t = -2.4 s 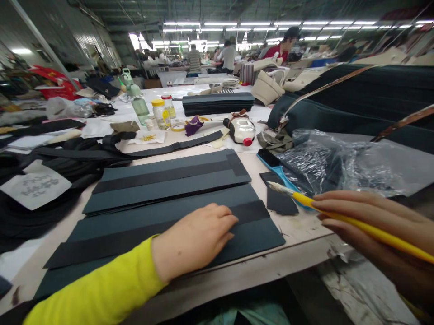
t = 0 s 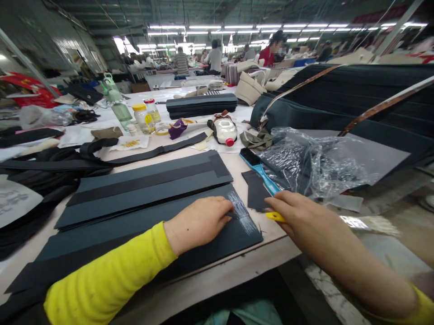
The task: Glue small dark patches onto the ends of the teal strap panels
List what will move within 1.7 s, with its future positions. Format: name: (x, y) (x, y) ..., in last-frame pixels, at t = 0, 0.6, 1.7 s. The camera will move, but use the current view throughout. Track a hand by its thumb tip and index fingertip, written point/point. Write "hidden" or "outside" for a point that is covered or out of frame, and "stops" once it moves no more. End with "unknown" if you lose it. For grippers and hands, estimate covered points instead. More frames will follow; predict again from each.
yellow-handled glue brush: (322, 219) (306, 210) (315, 247)
small dark patch: (256, 190) (255, 187) (241, 220)
left hand: (230, 219)/(232, 217) (227, 216)/(229, 212) (234, 204)/(237, 200)
right hand: (282, 212)/(266, 204) (265, 210)/(261, 214) (284, 249)/(260, 236)

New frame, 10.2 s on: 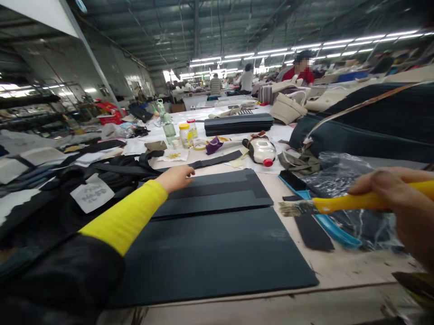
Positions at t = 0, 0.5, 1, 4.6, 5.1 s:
yellow-handled glue brush: hidden hidden (297, 173) hidden (339, 276)
long black strip: (214, 162) (203, 163) (200, 161) (197, 259) (188, 259)
left hand: (190, 181)/(191, 176) (191, 170)/(189, 168) (200, 161)/(199, 163) (83, 281)/(112, 261) (85, 258)/(106, 258)

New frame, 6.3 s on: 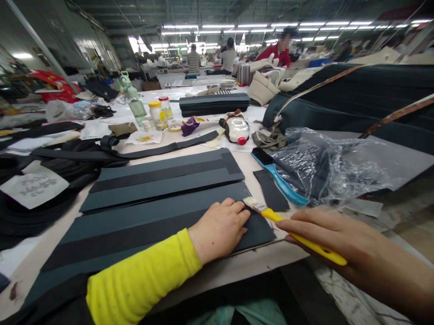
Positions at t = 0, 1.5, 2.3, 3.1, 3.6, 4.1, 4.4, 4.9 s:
yellow-handled glue brush: (290, 227) hidden (307, 216) (309, 217) (313, 224) (331, 222) (359, 228) (345, 233)
small dark patch: (271, 190) (271, 190) (271, 190) (270, 191) (272, 192) (280, 194) (308, 187) (274, 198)
left hand: (248, 229)/(249, 219) (247, 231)/(246, 222) (248, 230)/(246, 221) (248, 230)/(245, 221) (250, 223)/(248, 216) (274, 214)/(275, 213) (283, 186)/(284, 195) (279, 187)/(278, 188)

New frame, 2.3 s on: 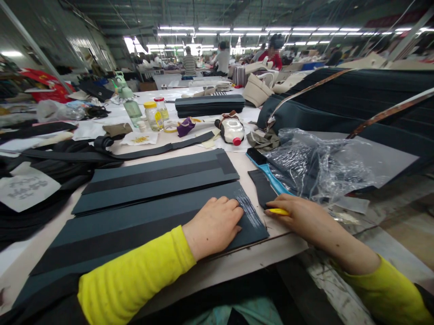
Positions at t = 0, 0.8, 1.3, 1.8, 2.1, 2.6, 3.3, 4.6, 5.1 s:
yellow-handled glue brush: (298, 214) (300, 215) (304, 221) (319, 218) (343, 222) (329, 228) (309, 232) hidden hidden
small dark patch: (262, 189) (263, 191) (266, 191) (272, 192) (297, 185) (267, 197) (244, 207) (249, 217) hidden
left hand: (241, 229)/(240, 220) (241, 228)/(239, 220) (243, 222)/(242, 215) (266, 212)/(268, 211) (275, 185)/(276, 194) (271, 186)/(269, 187) (242, 191)/(246, 185) (245, 200)/(245, 203) outside
right hand: (272, 212)/(264, 207) (281, 218)/(271, 216) (284, 222)/(274, 221) (294, 213)/(284, 208) (328, 214)/(309, 202) (295, 224)/(281, 209) (276, 229)/(258, 223) unknown

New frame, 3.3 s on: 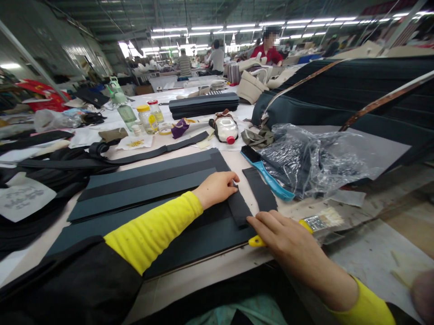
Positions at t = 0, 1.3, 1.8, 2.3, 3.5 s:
yellow-handled glue brush: (300, 228) hidden hidden hidden (278, 224)
small dark patch: (238, 206) (242, 217) hidden hidden hidden
left hand: (236, 190)/(239, 184) (238, 199)/(239, 202) outside outside (8, 312)/(36, 283)

